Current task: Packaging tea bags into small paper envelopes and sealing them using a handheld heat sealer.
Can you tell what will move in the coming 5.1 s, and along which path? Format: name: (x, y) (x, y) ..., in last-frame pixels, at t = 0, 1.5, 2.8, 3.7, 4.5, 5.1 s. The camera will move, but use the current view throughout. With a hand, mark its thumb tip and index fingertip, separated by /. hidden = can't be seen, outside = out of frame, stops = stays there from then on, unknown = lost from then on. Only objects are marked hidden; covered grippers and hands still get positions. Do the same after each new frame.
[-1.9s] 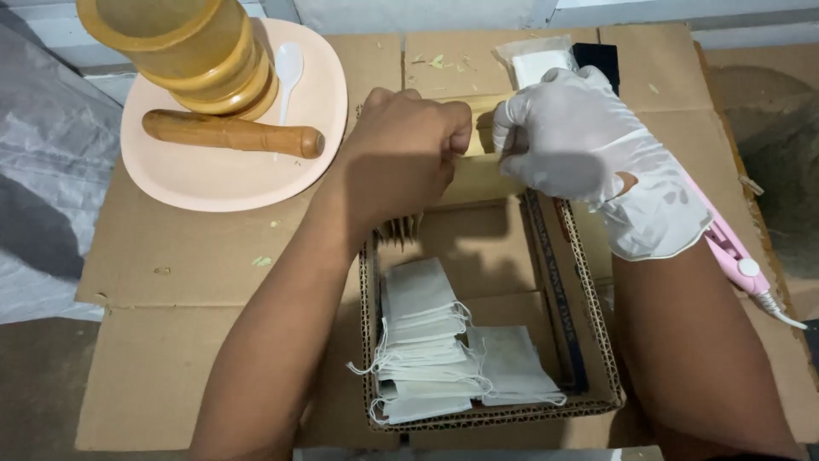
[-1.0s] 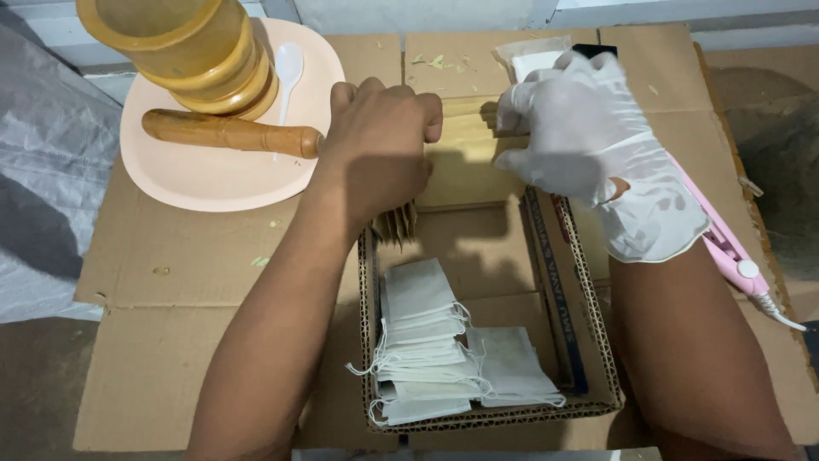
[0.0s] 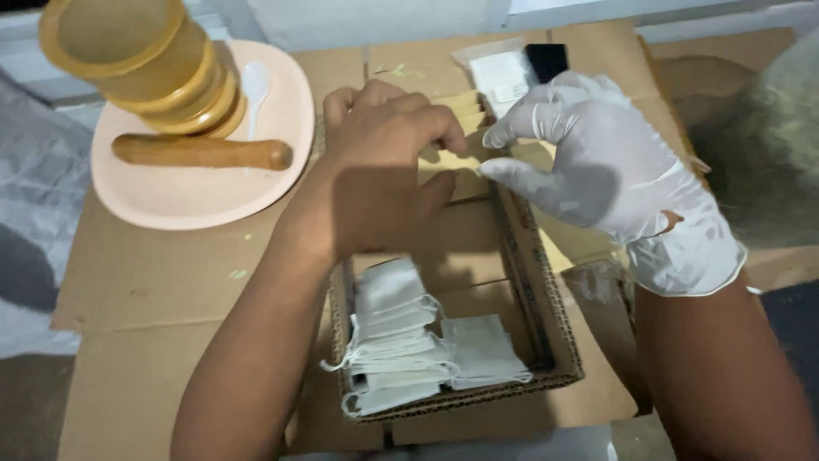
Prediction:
white tea bag: (388, 282) (388, 282) (406, 262) (445, 186) (439, 189) (433, 187)
left hand: (443, 184)/(462, 159) (400, 340)/(395, 295) (369, 329)/(359, 306) (409, 178)/(439, 172) (403, 178)/(405, 168) (397, 176)/(403, 169)
right hand: (489, 171)/(489, 141) (452, 292)/(431, 271) (433, 259)/(426, 258) (468, 175)/(466, 182) (461, 169)/(452, 165) (460, 166)/(458, 152)

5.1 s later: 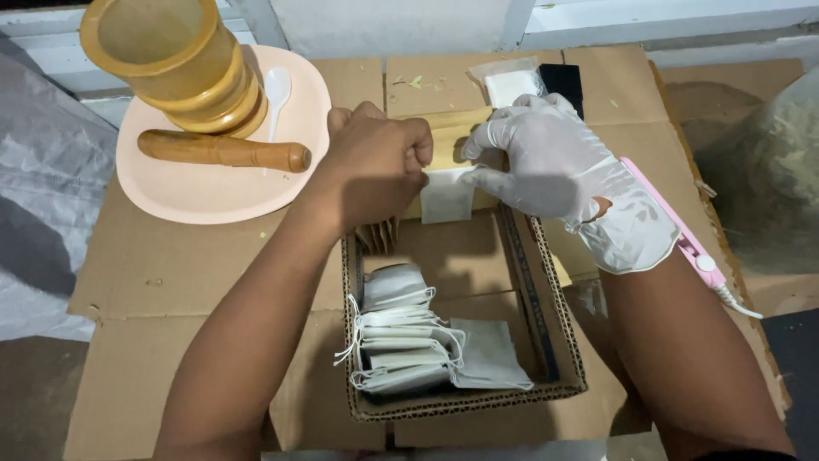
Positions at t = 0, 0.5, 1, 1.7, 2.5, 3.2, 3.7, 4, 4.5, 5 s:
pink handheld heat sealer: (677, 229) (677, 229) hidden hidden (668, 229) (687, 143) (587, 148) (517, 159) (504, 154) (502, 156)
left hand: (413, 182)/(419, 175) (426, 181)/(431, 167) (507, 197)/(500, 174) (587, 225)/(594, 185) (665, 258)/(642, 209) (663, 229)/(683, 133) (457, 178)/(456, 131) (434, 201)/(424, 172) (432, 195)/(427, 176) (431, 192)/(427, 190)
right hand: (474, 176)/(473, 163) (471, 177)/(472, 167) (519, 166)/(519, 150) (616, 193)/(614, 167) (645, 207)/(666, 164) (677, 177)/(693, 162) (569, 191)/(565, 128) (522, 196)/(496, 142) (515, 190)/(486, 141) (531, 170)/(492, 142)

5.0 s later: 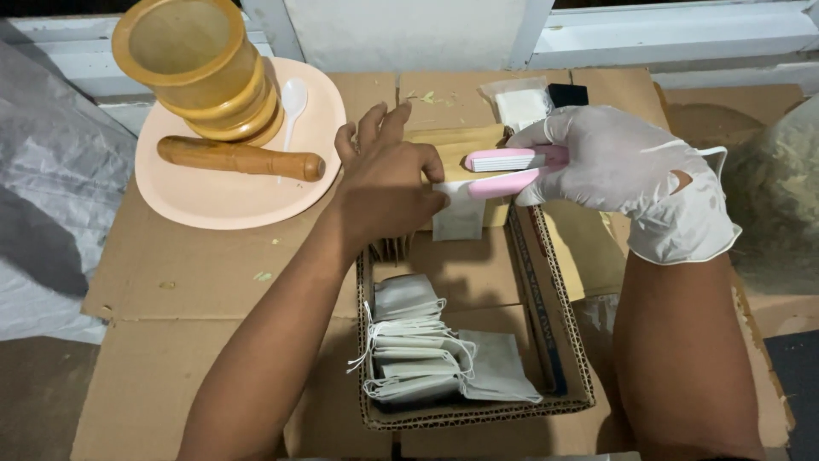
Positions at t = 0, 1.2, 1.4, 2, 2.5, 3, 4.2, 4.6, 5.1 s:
pink handheld heat sealer: (514, 172) (501, 167) (498, 168) (488, 171) (472, 169) (467, 169) (468, 161) (470, 165) (466, 169)
white tea bag: (458, 213) (455, 200) (452, 201) (451, 201) (449, 203) (449, 203) (459, 191) (455, 200) (451, 203)
left hand: (444, 204)/(440, 202) (422, 201)/(424, 204) (428, 199)/(428, 197) (431, 200)/(431, 200) (432, 198)/(430, 198) (433, 203)/(416, 203) (461, 186)/(448, 168) stops
right hand: (542, 186)/(505, 158) (509, 190)/(493, 168) (509, 192)/(491, 166) (493, 197)/(481, 164) (477, 189)/(473, 171) (455, 200)/(449, 177) (464, 187)/(460, 172) (468, 189)/(460, 166) (466, 189)/(473, 176)

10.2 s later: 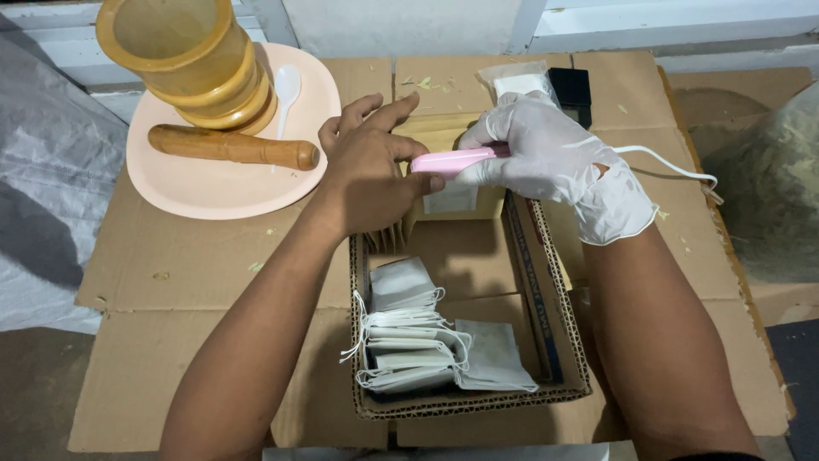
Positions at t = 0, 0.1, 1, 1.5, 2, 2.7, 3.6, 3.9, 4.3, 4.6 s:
pink handheld heat sealer: (461, 161) (461, 162) (461, 163) (460, 164) (460, 162) (460, 161) (467, 152) (488, 137) (477, 153) (477, 149)
white tea bag: (450, 197) (450, 198) (452, 199) (451, 200) (450, 198) (449, 199) (454, 188) (466, 170) (460, 184) (462, 180)
tan paper envelope: (456, 214) (456, 214) (456, 214) (456, 214) (456, 214) (456, 214) (456, 214) (456, 214) (456, 214) (454, 196)
left hand: (448, 185)/(439, 174) (447, 186)/(439, 175) (447, 186)/(437, 175) (449, 187)/(438, 171) (444, 183)/(432, 180) (444, 180)/(433, 176) (434, 190)/(431, 129) (453, 178)/(419, 151) (457, 284)/(438, 298) (473, 281)/(461, 286)
right hand: (456, 178)/(460, 167) (456, 179)/(461, 166) (458, 181)/(460, 163) (457, 183)/(461, 167) (457, 182)/(460, 164) (457, 181)/(459, 161) (464, 173)/(462, 151) (488, 166)/(480, 136) (478, 177)/(479, 151) (474, 174)/(474, 148)

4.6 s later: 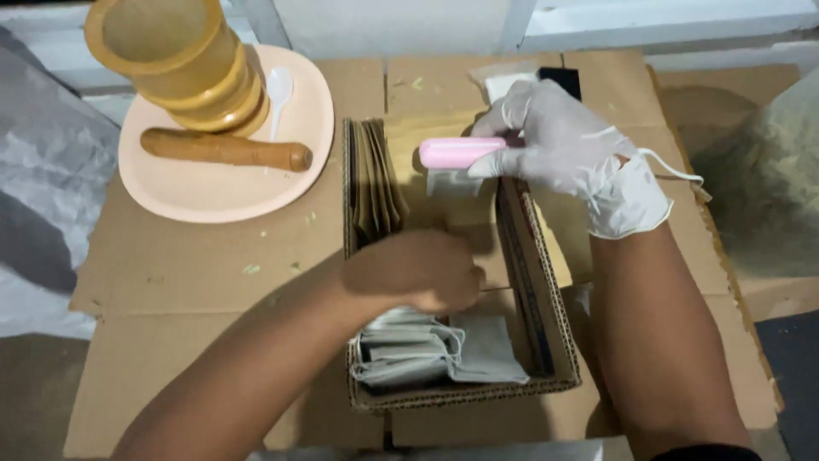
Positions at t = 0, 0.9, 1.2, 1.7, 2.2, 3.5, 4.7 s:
pink handheld heat sealer: (468, 152) (474, 156) (471, 158) (468, 159) (463, 164) (462, 164) (456, 164)
white tea bag: (454, 183) (459, 189) (460, 191) (453, 192) (450, 191) (442, 195) (452, 193)
tan paper envelope: (445, 199) (436, 184) (447, 202) stops
left hand: (467, 283)/(456, 288) (465, 274)/(436, 286) (436, 230)/(422, 220) (430, 197)/(416, 182) (433, 189)/(427, 189) (427, 189)/(421, 192) (446, 200)/(428, 179)
right hand: (466, 177)/(466, 151) (471, 176)/(473, 152) (471, 182)/(472, 159) (467, 178)/(464, 155) (457, 188)/(454, 163) (457, 190)/(451, 154) (448, 185)/(457, 190)

